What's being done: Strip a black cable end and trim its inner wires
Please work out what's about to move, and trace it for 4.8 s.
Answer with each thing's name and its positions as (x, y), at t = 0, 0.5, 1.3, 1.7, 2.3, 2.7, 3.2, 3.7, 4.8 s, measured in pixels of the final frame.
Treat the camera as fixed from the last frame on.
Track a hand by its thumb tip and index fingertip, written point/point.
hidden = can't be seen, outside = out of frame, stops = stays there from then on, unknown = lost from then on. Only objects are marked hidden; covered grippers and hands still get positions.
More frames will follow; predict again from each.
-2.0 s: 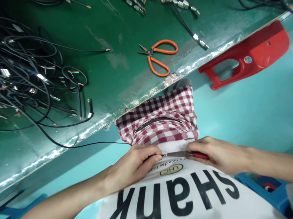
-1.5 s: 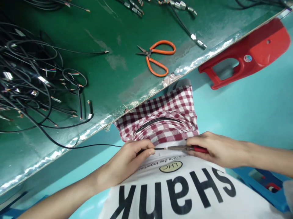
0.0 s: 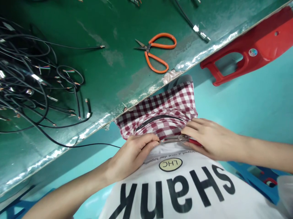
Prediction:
red-handled pliers: (183, 139) (181, 139) (180, 140) (180, 140) (180, 141) (180, 141) (188, 149) (190, 155) (190, 154)
left hand: (158, 143)/(161, 146) (157, 144)/(159, 148) (156, 144)/(159, 148) (157, 145)/(159, 149) (156, 146)/(159, 149) (156, 146)/(158, 149) (154, 156)/(158, 155) (155, 164)/(155, 171) (159, 161)/(162, 164)
right hand: (185, 144)/(184, 139) (183, 143)/(183, 138) (182, 143)/(183, 139) (183, 142)/(184, 139) (184, 142)/(184, 140) (182, 145)/(184, 142) (188, 153)/(191, 154) (195, 162)/(200, 165) (194, 160)/(204, 164)

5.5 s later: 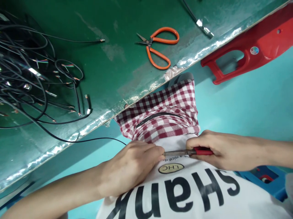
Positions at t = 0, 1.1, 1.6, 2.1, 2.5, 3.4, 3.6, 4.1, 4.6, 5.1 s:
black cable: (75, 142) (72, 141) (46, 156) outside outside (9, 174) (8, 174) (24, 173) (33, 168) (32, 165)
red-handled pliers: (191, 151) (196, 147) (196, 135) (241, 15) (236, 0) outside stops
left hand: (163, 158)/(166, 157) (132, 155)/(137, 159) unknown
right hand: (197, 156)/(205, 161) (195, 155)/(208, 157) (199, 143)/(208, 146) (237, 28)/(240, 9) outside (157, 113)/(155, 106) (158, 106)/(156, 103) (159, 105)/(152, 103) (155, 106)/(153, 107) (153, 106)/(152, 103)

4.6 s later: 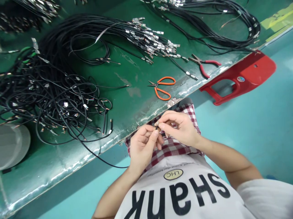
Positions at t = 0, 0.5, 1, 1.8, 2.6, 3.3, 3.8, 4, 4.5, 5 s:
black cable: (100, 159) (100, 157) (99, 155) (101, 154) (97, 159) (98, 161) (101, 158) (102, 157) (104, 156) (106, 156)

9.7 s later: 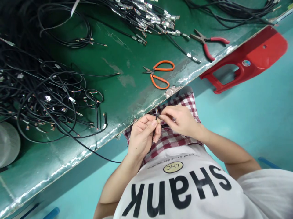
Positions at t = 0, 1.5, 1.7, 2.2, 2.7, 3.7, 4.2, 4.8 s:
black cable: (97, 154) (95, 158) (95, 156) (96, 157) (97, 158) (83, 162) (81, 159) (81, 155)
orange-handled scissors: (158, 73) (158, 73) (158, 73) (158, 73) (158, 73) (164, 79) (163, 83) (163, 127)
left hand: (158, 121)/(156, 124) (162, 119)/(163, 120) (163, 121)/(165, 124) (164, 125)/(164, 128) (166, 125)/(167, 128) (150, 124)/(152, 112) (141, 122)/(146, 111) (140, 120)/(146, 110)
right hand: (163, 117)/(162, 119) (164, 115)/(163, 117) (165, 112)/(164, 114) (162, 122)/(160, 119) (164, 119)/(161, 116) (175, 78)/(172, 73) (168, 93)/(167, 92) (172, 122)/(168, 142)

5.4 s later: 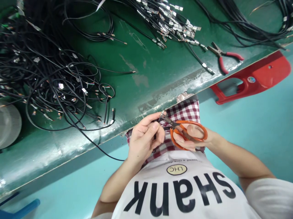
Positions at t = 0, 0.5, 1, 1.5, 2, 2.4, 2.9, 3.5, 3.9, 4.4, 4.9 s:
black cable: (102, 150) (104, 151) (105, 153) (107, 154) (108, 154) (109, 151) (109, 152) (111, 152) (109, 156) stops
orange-handled scissors: (183, 131) (184, 131) (188, 135) (189, 134) (188, 134) (190, 134) (188, 135) (188, 135) (199, 138) (193, 138) (193, 138)
left hand: (159, 123)/(164, 113) (161, 124)/(164, 114) (163, 125)/(165, 114) (164, 128)/(166, 116) (163, 126)/(166, 115) (161, 123)/(168, 115) (163, 127)/(172, 120) (163, 127)/(172, 121) (167, 129)/(169, 117) (169, 131)/(168, 126) (164, 131)/(165, 122)
right hand: (188, 127)/(183, 144) (185, 131)/(187, 145) (189, 125)/(186, 149) (188, 126)/(187, 147) (184, 130)/(188, 146) (190, 126)/(189, 147) (187, 125)/(188, 146) (185, 133)/(189, 147) (206, 130)/(200, 152) (193, 129)/(191, 151) (192, 128)/(192, 150)

